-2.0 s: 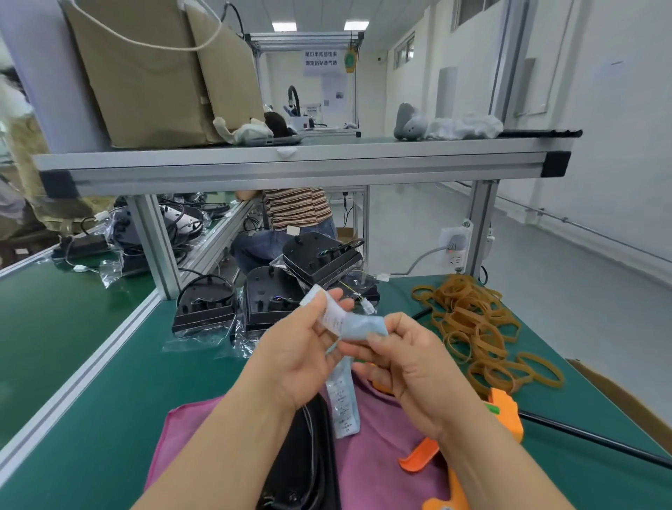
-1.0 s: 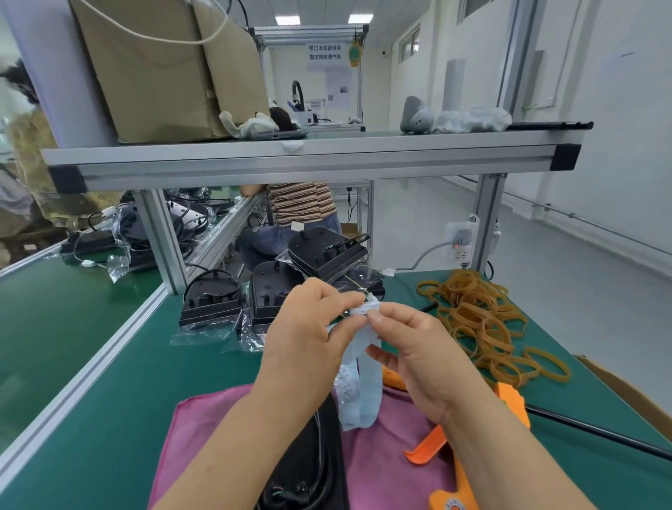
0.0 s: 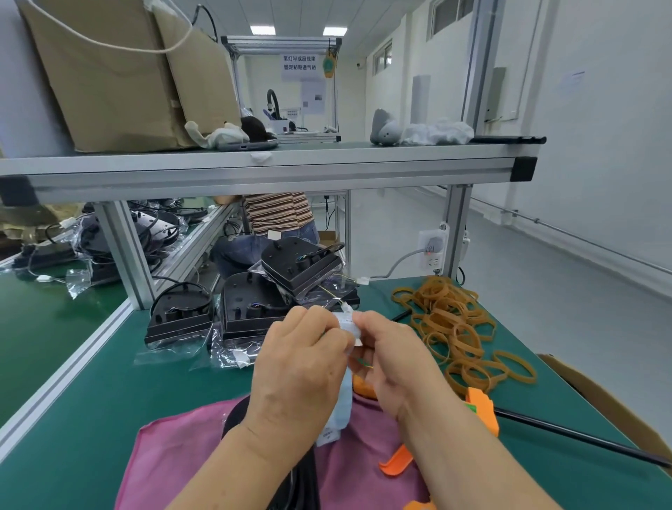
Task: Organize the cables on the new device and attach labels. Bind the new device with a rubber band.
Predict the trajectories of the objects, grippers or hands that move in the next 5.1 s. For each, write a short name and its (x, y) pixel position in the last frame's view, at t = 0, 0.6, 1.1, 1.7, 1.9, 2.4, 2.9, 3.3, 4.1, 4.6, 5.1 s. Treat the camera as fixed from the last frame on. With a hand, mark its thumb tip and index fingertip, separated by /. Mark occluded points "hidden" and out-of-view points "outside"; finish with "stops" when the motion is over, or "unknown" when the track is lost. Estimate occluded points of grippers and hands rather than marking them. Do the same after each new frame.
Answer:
light blue label strip: (342, 384) (323, 387) (315, 399) (318, 424) (313, 388) (326, 366) (329, 367) (323, 384) (327, 381) stops
small white label: (346, 321) (293, 332) (272, 354) (268, 407) (268, 417) (267, 434) stops
left hand: (339, 342)/(340, 348) (294, 342)/(290, 328) (271, 350)/(266, 350) (264, 399)/(249, 416) (263, 416)/(254, 427) (253, 430)/(241, 444) (272, 416)/(232, 408) (253, 419)/(238, 410) (235, 396)/(236, 381) (236, 392)/(242, 389) (231, 394)/(238, 386)
right hand: (346, 322)/(345, 327) (325, 332)/(326, 325) (278, 353)/(279, 363) (273, 395)/(272, 398) (290, 396)/(290, 383) (279, 415)/(293, 416) (272, 425)/(295, 418) (321, 345)/(342, 360) (429, 335)/(422, 343) (438, 328)/(433, 323) (408, 354)/(412, 352)

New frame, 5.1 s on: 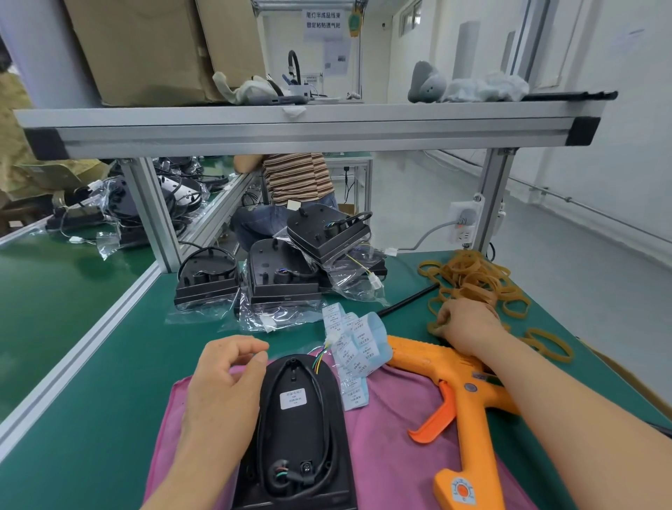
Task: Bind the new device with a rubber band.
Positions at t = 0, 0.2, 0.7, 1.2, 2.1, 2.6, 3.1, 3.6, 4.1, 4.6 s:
tan rubber band: hidden hidden hidden hidden hidden hidden hidden (463, 293) (336, 326) (254, 343)
left hand: (263, 355)/(270, 349) (265, 353)/(273, 347) (254, 361)/(260, 353) (257, 372)/(262, 367) (257, 373)/(264, 369) (259, 370)/(267, 367) (258, 371)/(268, 369) (257, 371)/(267, 367) (311, 298)/(334, 320) (231, 323)/(255, 327)
right hand: (436, 327)/(441, 326) (454, 309)/(451, 319) (443, 312)/(449, 322) (466, 290)/(467, 303) (432, 314)/(435, 309) (414, 272)/(422, 277) (435, 285)/(435, 285) (461, 283)/(454, 284) (348, 324)/(351, 313) (320, 341)/(321, 341)

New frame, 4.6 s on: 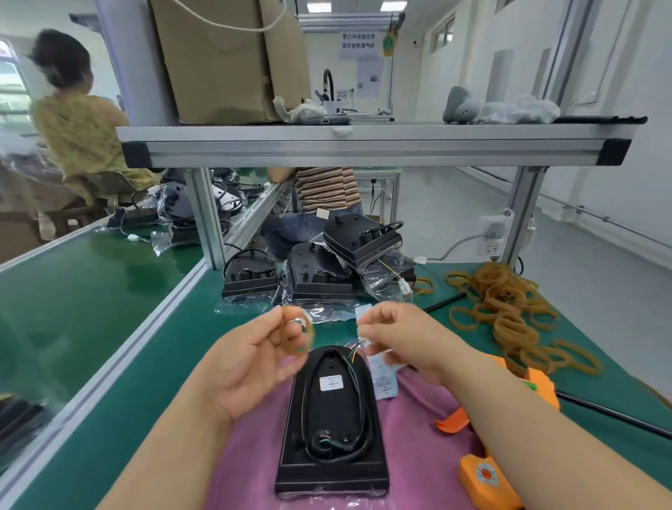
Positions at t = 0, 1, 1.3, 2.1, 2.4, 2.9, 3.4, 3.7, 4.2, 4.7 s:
black and red lamp with cable: (332, 419) (334, 415) (327, 390) (319, 397) (323, 396) (324, 411) stops
small white label: (331, 383) (329, 379) (329, 372) (311, 385) (319, 381) (319, 392) (316, 389) (315, 391) stops
tan rubber band: (303, 328) (280, 383) (275, 357) (236, 343) (278, 343) (310, 346) (314, 335) (300, 322) (310, 327) (302, 327)
left hand: (285, 309)/(304, 314) (300, 370)/(283, 406) (300, 369)/(286, 347) (265, 344)/(270, 295) (297, 370)/(308, 296) (345, 363)/(336, 335) (345, 346)/(331, 325) (325, 356)/(320, 336) (339, 357)/(331, 326) (331, 353)/(326, 336)
right hand: (358, 332)/(359, 332) (346, 363)/(362, 376) (350, 361)/(384, 300) (330, 371)/(307, 313) (333, 359)/(300, 294) (326, 358)/(300, 310) (332, 323)/(340, 314) (292, 329)/(323, 332) (313, 326)/(332, 334) (302, 345)/(311, 349)

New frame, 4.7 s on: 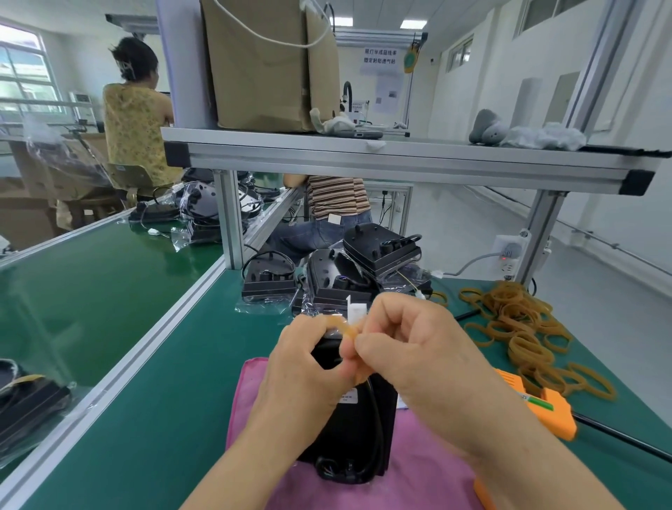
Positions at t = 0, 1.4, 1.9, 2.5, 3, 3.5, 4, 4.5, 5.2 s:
black and red lamp with cable: (350, 413) (377, 413) (360, 414) (339, 394) (381, 383) (379, 357) (358, 404) (362, 410) (361, 424)
small white label: (349, 396) (352, 399) (345, 399) (349, 383) (404, 348) hidden hidden hidden hidden
tan rubber band: (342, 329) (392, 382) (373, 387) (336, 358) (386, 308) (363, 420) (354, 450) (356, 458) (359, 470)
tan rubber band: hidden hidden hidden hidden hidden hidden hidden (473, 330) (374, 343)
left hand: (364, 357)/(362, 340) (380, 370)/(363, 338) (360, 363)/(355, 334) (274, 359)/(294, 343) (327, 377)/(356, 308) (368, 375)/(347, 352) (333, 353)/(334, 389) (332, 379)/(332, 385) (346, 292)/(352, 289)
right hand: (347, 346)/(355, 351) (404, 371)/(401, 355) (356, 340)/(335, 322) (352, 375)/(344, 315) (401, 337)/(375, 305) (406, 377)/(386, 375) (395, 341)/(388, 373) (480, 340)/(470, 327) (379, 336)/(375, 335)

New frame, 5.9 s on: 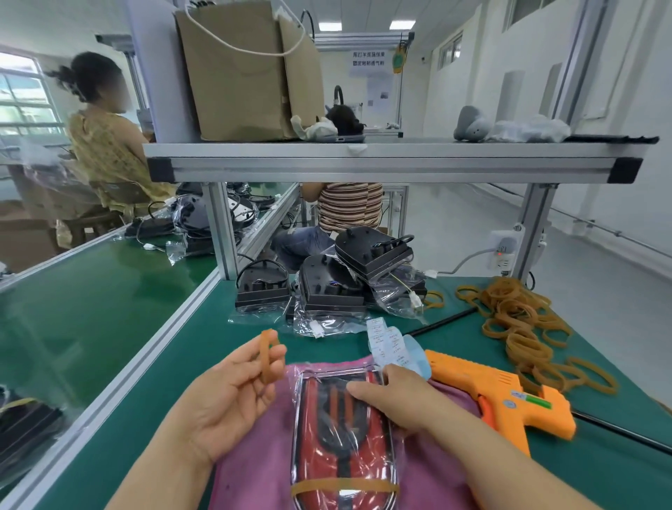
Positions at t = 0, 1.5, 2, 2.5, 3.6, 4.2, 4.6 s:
black and red lamp with cable: (343, 442) (338, 403) (335, 407) (332, 420) (326, 405) (338, 402) (355, 409)
tan rubber band: (344, 486) (345, 474) (341, 476) (339, 476) (335, 471) (344, 472) (368, 477)
tan rubber band: (266, 358) (277, 360) (294, 356) hidden (273, 352) (344, 341) (362, 385)
left hand: (270, 365)/(283, 337) (304, 367)/(324, 338) (315, 378)/(320, 329) (286, 390)/(309, 364) (301, 381)/(288, 332) (321, 375)/(326, 331) (332, 389)/(338, 340)
right hand: (345, 380)/(376, 390) (343, 379)/(370, 343) (347, 332)/(360, 301) (261, 348)/(303, 341) (267, 315)/(257, 333) (349, 307)/(324, 264) (398, 345)/(380, 320)

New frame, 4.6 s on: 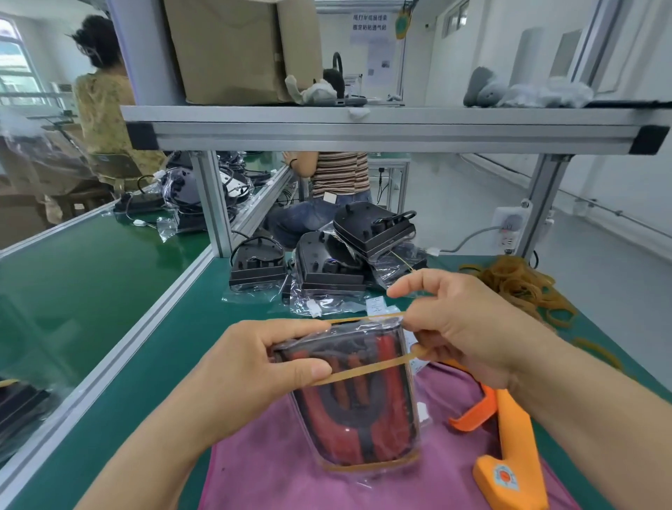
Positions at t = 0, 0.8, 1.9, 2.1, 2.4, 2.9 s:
black and red lamp with cable: (355, 394) (394, 399) (366, 394) (339, 355) (335, 358) (330, 406)
tan rubber band: (369, 465) (387, 471) (384, 467) (365, 435) (343, 397) (317, 353)
tan rubber band: (362, 369) (409, 383) (361, 380) (353, 379) (348, 391) (343, 404)
left hand: (330, 374)/(337, 321) (382, 374)/(396, 333) (320, 357)/(326, 314) (316, 386)/(329, 306) (313, 385)/(319, 357) (317, 498)/outside
right hand: (402, 326)/(382, 300) (430, 363)/(413, 367) (370, 393)/(372, 319) (349, 392)/(351, 305) (354, 379)/(346, 323) (419, 410)/(397, 375)

